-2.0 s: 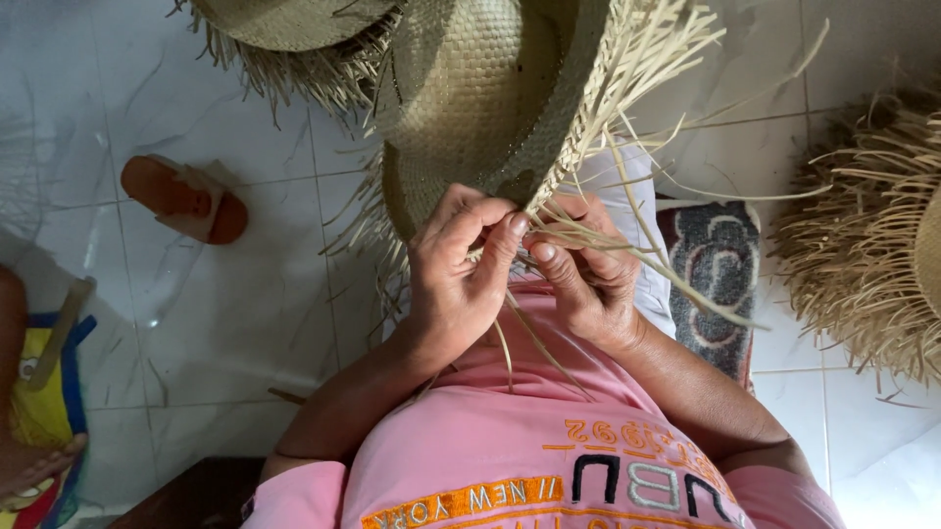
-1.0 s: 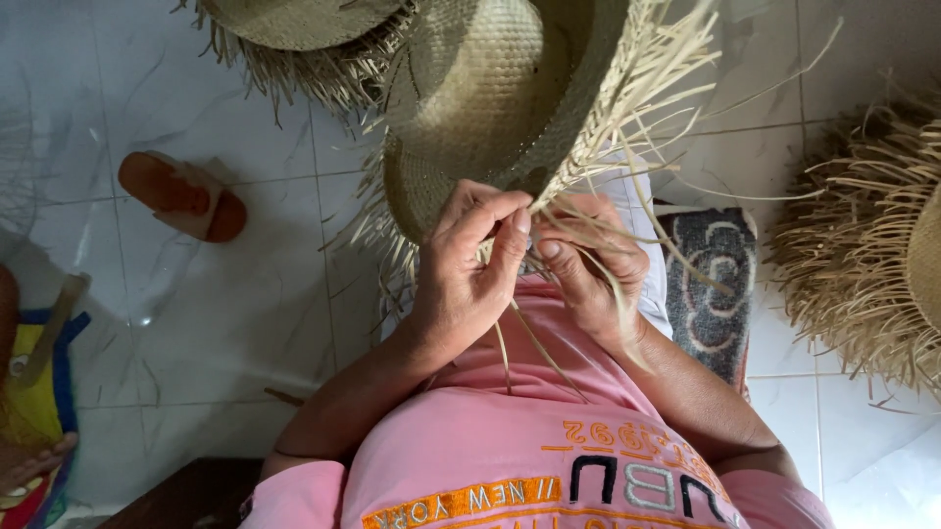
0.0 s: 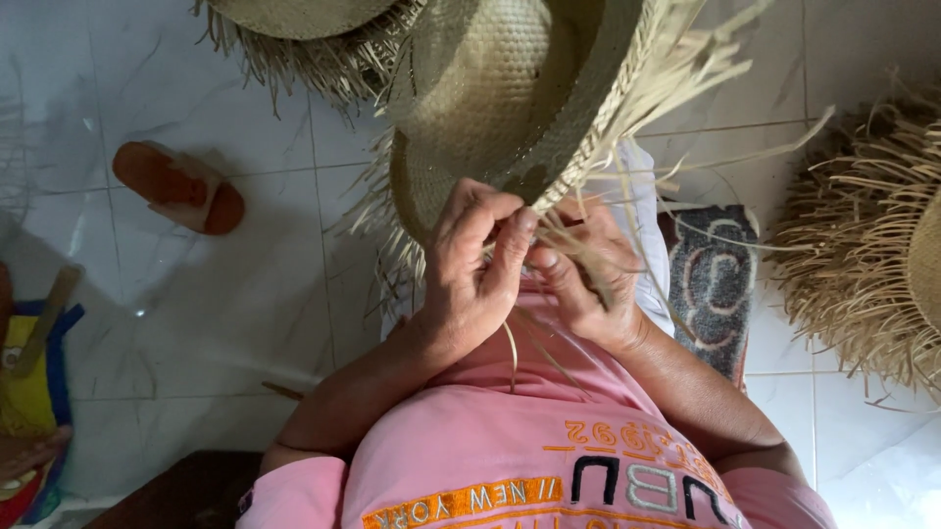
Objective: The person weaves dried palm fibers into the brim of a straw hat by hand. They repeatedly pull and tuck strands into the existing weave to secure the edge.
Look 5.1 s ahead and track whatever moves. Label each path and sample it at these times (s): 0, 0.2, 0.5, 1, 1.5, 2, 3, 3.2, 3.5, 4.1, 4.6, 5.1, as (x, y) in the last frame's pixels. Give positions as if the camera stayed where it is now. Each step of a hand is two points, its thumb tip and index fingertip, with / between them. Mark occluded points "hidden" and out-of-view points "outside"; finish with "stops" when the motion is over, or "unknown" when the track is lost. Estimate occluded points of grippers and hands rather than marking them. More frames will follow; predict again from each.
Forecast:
woven straw hat with fringed brim: (518, 88) (527, 87) (597, 105) (615, 105) (581, 99) (582, 109) (576, 100) (565, 109) (564, 110) (562, 112) (580, 108) (611, 105)
left hand: (521, 213)/(526, 213) (526, 209)/(540, 208) (581, 271)/(590, 267) (604, 258)/(606, 243) (584, 235)/(585, 235) (588, 228)/(595, 223) (566, 246)/(605, 225) (568, 247)/(606, 227) (567, 248)/(607, 229) (573, 248)/(596, 227) (568, 249)/(584, 227) (609, 247)/(613, 235)
right hand: (540, 252)/(536, 260) (573, 268)/(552, 282) (577, 309)/(594, 301) (609, 278)/(598, 272) (585, 263)/(578, 259) (598, 256)/(588, 253) (623, 245)/(611, 244) (621, 248)/(608, 252) (620, 246)/(608, 247) (613, 248)/(603, 251) (603, 261)/(599, 264) (597, 297)/(598, 288)

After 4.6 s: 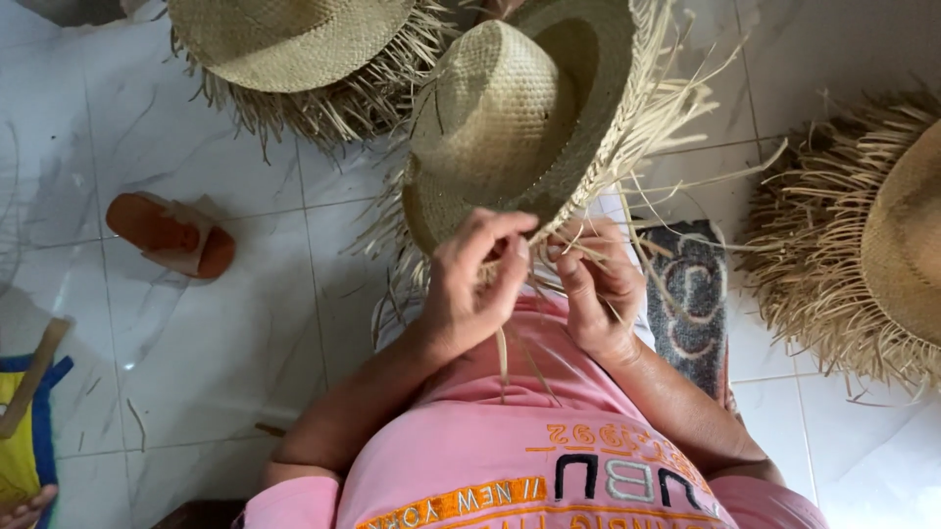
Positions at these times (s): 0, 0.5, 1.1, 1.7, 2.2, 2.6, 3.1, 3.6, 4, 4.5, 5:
woven straw hat with fringed brim: (526, 121) (550, 114) (548, 116) (546, 116) (546, 124) (545, 128) (535, 124) stops
left hand: (527, 246)/(539, 225) (558, 237)/(561, 227) (558, 235)/(559, 229) (544, 229)/(551, 233) (557, 243)/(559, 238) (560, 247)/(560, 240) (551, 245)/(552, 234) (548, 246)/(552, 244) (546, 241)/(547, 239) (550, 247)/(557, 230) (547, 241)/(549, 231)
right hand: (561, 258)/(559, 261) (557, 289)/(558, 281) (563, 280)/(554, 277) (553, 281)/(546, 271) (558, 268)/(568, 261) (553, 271)/(572, 261) (561, 271)/(563, 261) (546, 283)/(548, 270) (547, 278)/(545, 269) (572, 268)/(574, 263) (551, 272)/(561, 256)

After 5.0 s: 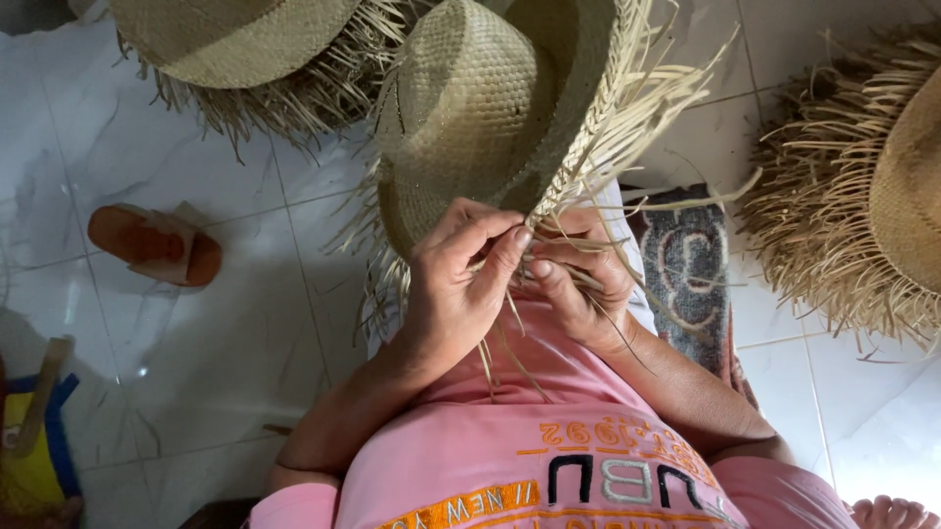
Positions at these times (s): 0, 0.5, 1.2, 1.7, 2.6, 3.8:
woven straw hat with fringed brim: (500, 106) (504, 104) (506, 106) (505, 106) (508, 109) (480, 93)
left hand: (520, 229)/(522, 217) (524, 226)/(526, 224) (534, 227)/(535, 213) (531, 233)/(546, 202) (524, 232)/(526, 198) (501, 207)/(503, 206)
right hand: (530, 259)/(540, 241) (531, 264)/(524, 256) (543, 267)/(542, 270) (547, 253)/(566, 217) (527, 242)/(532, 236) (491, 294)/(487, 290)

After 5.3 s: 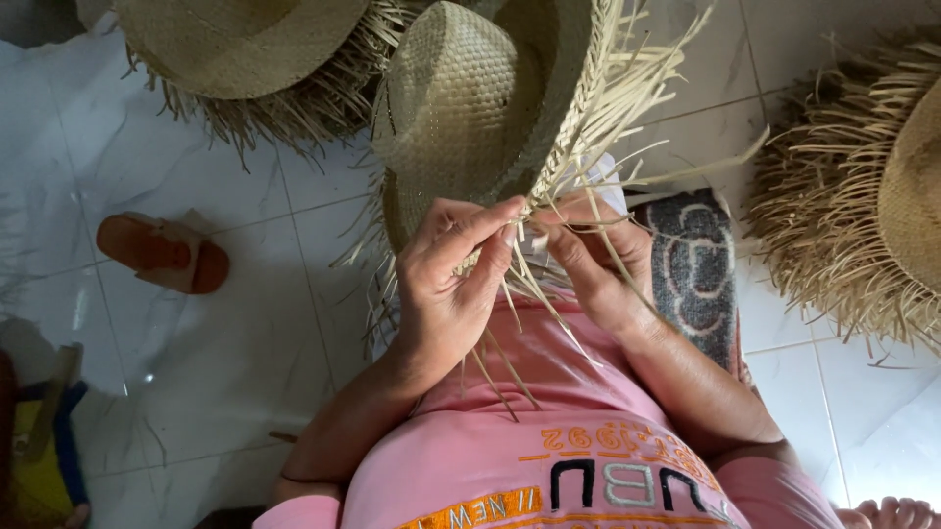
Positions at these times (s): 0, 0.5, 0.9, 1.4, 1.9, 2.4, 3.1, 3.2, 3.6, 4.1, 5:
left hand: (513, 228)/(521, 198) (512, 231)/(522, 208) (512, 230)/(518, 211) (512, 226)/(514, 216) (510, 225)/(511, 220) (516, 223)/(517, 221) (508, 230)/(509, 222) (508, 231)/(509, 222) (505, 234)/(508, 219) (511, 237)/(515, 222) (517, 241)/(524, 214)
right hand: (540, 231)/(534, 226) (537, 246)/(549, 227) (545, 245)/(541, 235) (544, 248)/(527, 244) (523, 250)/(513, 247) (549, 245)/(535, 237) (537, 256)/(538, 241) (536, 254)/(536, 246) (523, 285)/(527, 262) (540, 257)/(540, 246) (547, 239)/(547, 226)

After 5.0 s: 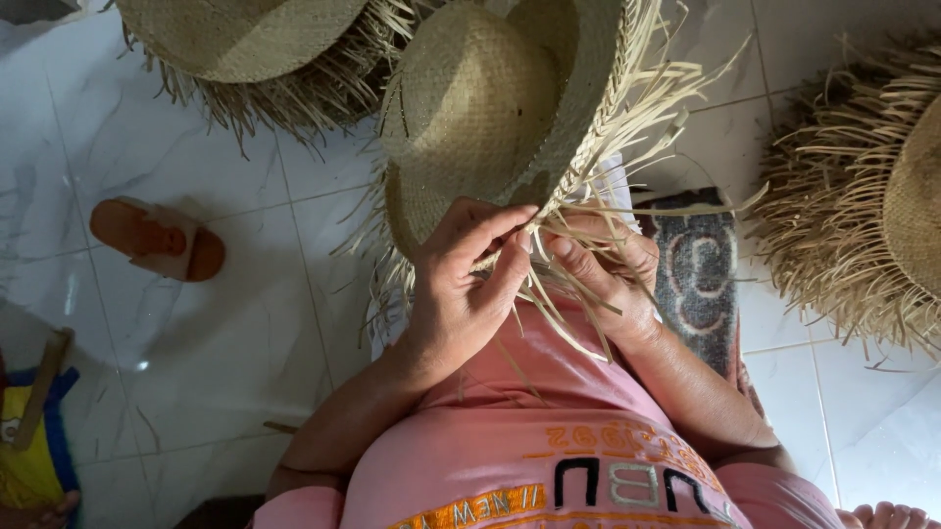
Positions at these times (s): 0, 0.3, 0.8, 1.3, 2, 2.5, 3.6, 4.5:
left hand: (524, 237)/(532, 209) (525, 236)/(536, 207) (527, 233)/(538, 210) (520, 235)/(525, 210) (516, 238)/(522, 218) (537, 241)/(534, 226) (544, 235)/(543, 227) (537, 242)/(543, 231)
right hand: (553, 235)/(553, 221) (551, 239)/(556, 225) (557, 237)/(560, 219) (547, 240)/(555, 227) (549, 255)/(545, 240) (535, 256)/(544, 245) (570, 245)/(568, 234) (556, 260)/(559, 246)

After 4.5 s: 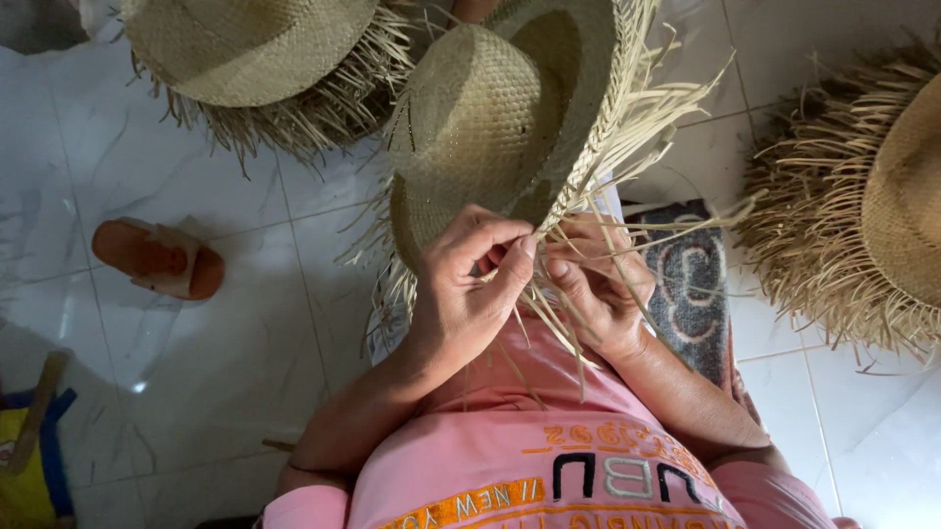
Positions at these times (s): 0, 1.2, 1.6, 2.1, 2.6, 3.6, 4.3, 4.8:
woven straw hat with fringed brim: (509, 123) (502, 123) (483, 124) (484, 122) (491, 122) (490, 128) (484, 128) (478, 129)
left hand: (530, 242)/(535, 232) (525, 245)/(534, 227) (519, 244)/(518, 237) (510, 239)/(515, 227) (516, 239)/(515, 234) (524, 239)/(522, 229) (510, 237)/(510, 233) (506, 235)/(505, 233)
right hand: (549, 260)/(551, 247) (522, 259)/(534, 249) (519, 254)/(518, 266) (515, 256)/(517, 248) (504, 236)/(497, 249) (536, 248)/(538, 243) (507, 242)/(492, 264) (501, 257)/(497, 277)

